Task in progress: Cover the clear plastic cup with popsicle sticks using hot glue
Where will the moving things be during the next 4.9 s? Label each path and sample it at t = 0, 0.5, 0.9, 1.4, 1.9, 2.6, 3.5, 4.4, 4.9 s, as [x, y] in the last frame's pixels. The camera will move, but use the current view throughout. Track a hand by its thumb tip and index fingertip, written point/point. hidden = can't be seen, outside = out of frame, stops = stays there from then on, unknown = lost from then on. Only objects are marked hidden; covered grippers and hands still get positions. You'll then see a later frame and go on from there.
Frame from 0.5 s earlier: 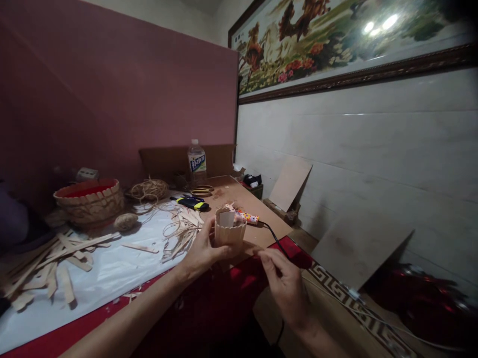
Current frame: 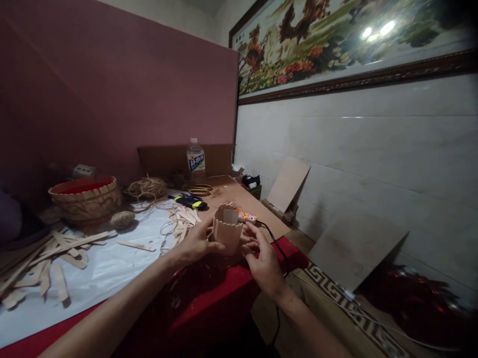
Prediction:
plastic cup covered with popsicle sticks: [227, 230] [229, 230] [226, 234] [228, 236] [230, 238] [239, 231] [229, 237] stops
left hand: [228, 249]/[229, 218] [220, 243]/[229, 215] [219, 253]/[231, 224] [221, 264]/[229, 224] [217, 262]/[231, 229] [207, 231]/[214, 223] [228, 269]/[232, 219] [233, 255]/[235, 225] [233, 254]/[235, 223]
right hand: [245, 245]/[243, 224] [234, 244]/[242, 215] [231, 247]/[238, 220] [233, 252]/[237, 230] [232, 252]/[236, 230] [253, 223]/[247, 215] [243, 245]/[226, 231] [246, 247]/[226, 232] [248, 246]/[226, 231]

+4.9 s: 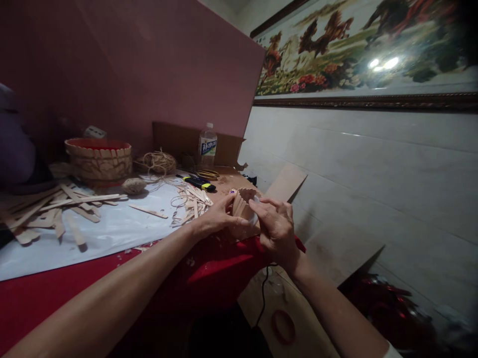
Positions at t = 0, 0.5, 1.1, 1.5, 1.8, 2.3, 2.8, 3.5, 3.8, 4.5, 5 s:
plastic cup covered with popsicle sticks: [246, 212] [244, 212] [231, 198] [142, 161] [111, 172] [112, 186] [124, 194] [136, 198] stops
left hand: [250, 223]/[250, 200] [251, 223]/[250, 200] [235, 204]/[233, 185] [147, 158]/[145, 148] [120, 172]/[110, 162] [128, 186]/[111, 178] [136, 194]/[121, 184] [121, 205]/[115, 184] [50, 175]/[57, 190] [126, 189]/[112, 174] [151, 208]/[135, 187]
right hand: [263, 220]/[247, 202] [261, 219]/[253, 198] [253, 218]/[254, 202] [156, 232]/[147, 234] [146, 221]/[151, 222] [149, 219]/[148, 218] [163, 209]/[167, 216] [168, 201]/[167, 206] [184, 179]/[179, 195] [179, 183]/[177, 190] [170, 188]/[165, 187]

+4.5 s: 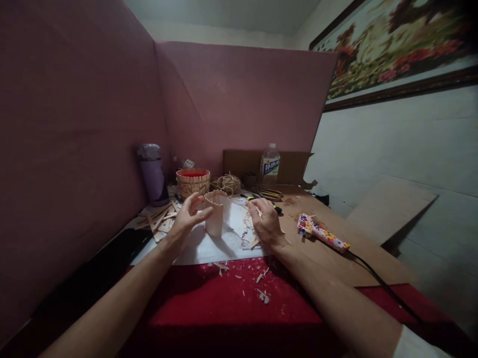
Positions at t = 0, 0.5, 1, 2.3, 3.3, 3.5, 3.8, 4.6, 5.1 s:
left hand: [212, 207]/[201, 193] [227, 224]/[215, 204] [227, 225]/[217, 206] [228, 229]/[218, 205] [207, 203]/[222, 202] [201, 199]/[221, 204] [200, 197]/[221, 204] [195, 200]/[219, 203] [195, 198]/[222, 202]
right hand: [250, 202]/[247, 208] [243, 208]/[238, 206] [233, 219]/[221, 205] [243, 216]/[233, 206] [234, 219]/[224, 207] [235, 221]/[225, 206] [228, 227]/[225, 207] [225, 235]/[224, 207] [221, 241]/[224, 206]

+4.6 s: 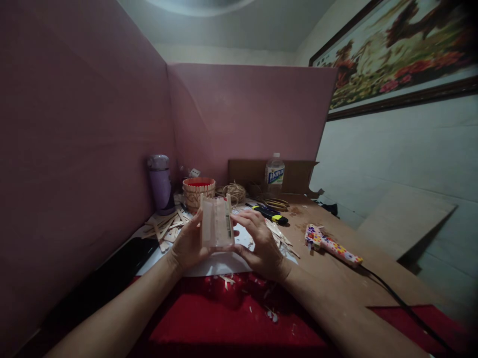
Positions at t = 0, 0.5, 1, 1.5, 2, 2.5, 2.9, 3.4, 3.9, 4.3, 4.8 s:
plastic cup covered with popsicle sticks: [217, 222] [216, 221] [216, 221] [220, 226] [221, 230] [225, 236] [226, 236] [223, 234] [218, 230] [215, 227] [220, 231]
left hand: [202, 210]/[226, 212] [202, 207]/[228, 212] [203, 207]/[228, 210] [209, 211]/[230, 215] [210, 212]/[235, 222] [219, 217]/[240, 224] [220, 221]/[238, 223] [214, 214]/[238, 226] [208, 210]/[233, 223] [204, 207]/[233, 220] [213, 212]/[235, 223]
right hand: [232, 246]/[230, 217] [228, 252]/[231, 216] [229, 249]/[230, 217] [235, 244]/[232, 214] [244, 230]/[239, 205] [247, 224]/[243, 219] [248, 221]/[246, 222] [256, 216]/[253, 217] [274, 208]/[271, 210] [259, 210]/[259, 207] [251, 228]/[236, 216]

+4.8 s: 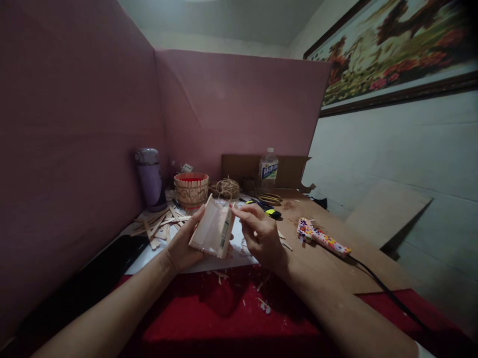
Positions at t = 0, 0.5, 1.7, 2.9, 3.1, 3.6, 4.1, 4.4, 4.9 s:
left hand: [205, 207]/[228, 218] [214, 216]/[230, 217] [207, 208]/[229, 216] [207, 208]/[229, 218] [209, 209]/[228, 217] [202, 204]/[227, 213] [201, 206]/[230, 219] [200, 203]/[225, 213] [207, 205]/[224, 208]
right hand: [245, 223]/[229, 211] [241, 215]/[241, 219] [240, 224]/[229, 212] [245, 215]/[238, 210] [241, 219]/[232, 215] [238, 222]/[238, 225] [247, 214]/[242, 213] [241, 221]/[235, 222] [230, 233]/[223, 228]

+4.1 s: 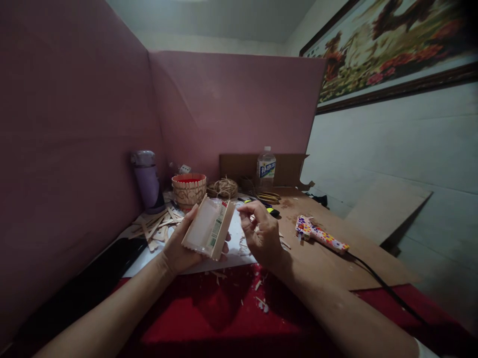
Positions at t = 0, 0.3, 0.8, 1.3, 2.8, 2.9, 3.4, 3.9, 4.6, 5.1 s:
plastic cup covered with popsicle sticks: [209, 227] [207, 223] [212, 219] [208, 216] [225, 212] [226, 212] [227, 220] [224, 218] [209, 222] [216, 219]
left hand: [197, 207]/[227, 219] [197, 204]/[222, 214] [204, 206]/[221, 208] [200, 204]/[215, 204] [211, 212]/[211, 212] [210, 209]/[219, 212] [201, 205]/[213, 215] [216, 219]/[227, 219] [219, 220]/[214, 210] [218, 221]/[221, 212]
right hand: [243, 214]/[238, 213] [237, 221]/[232, 222] [226, 234]/[219, 229] [246, 213]/[242, 221] [237, 216]/[225, 206] [238, 213]/[226, 206] [237, 218]/[226, 217] [236, 216]/[222, 213] [218, 236]/[221, 216] [223, 227]/[225, 212]

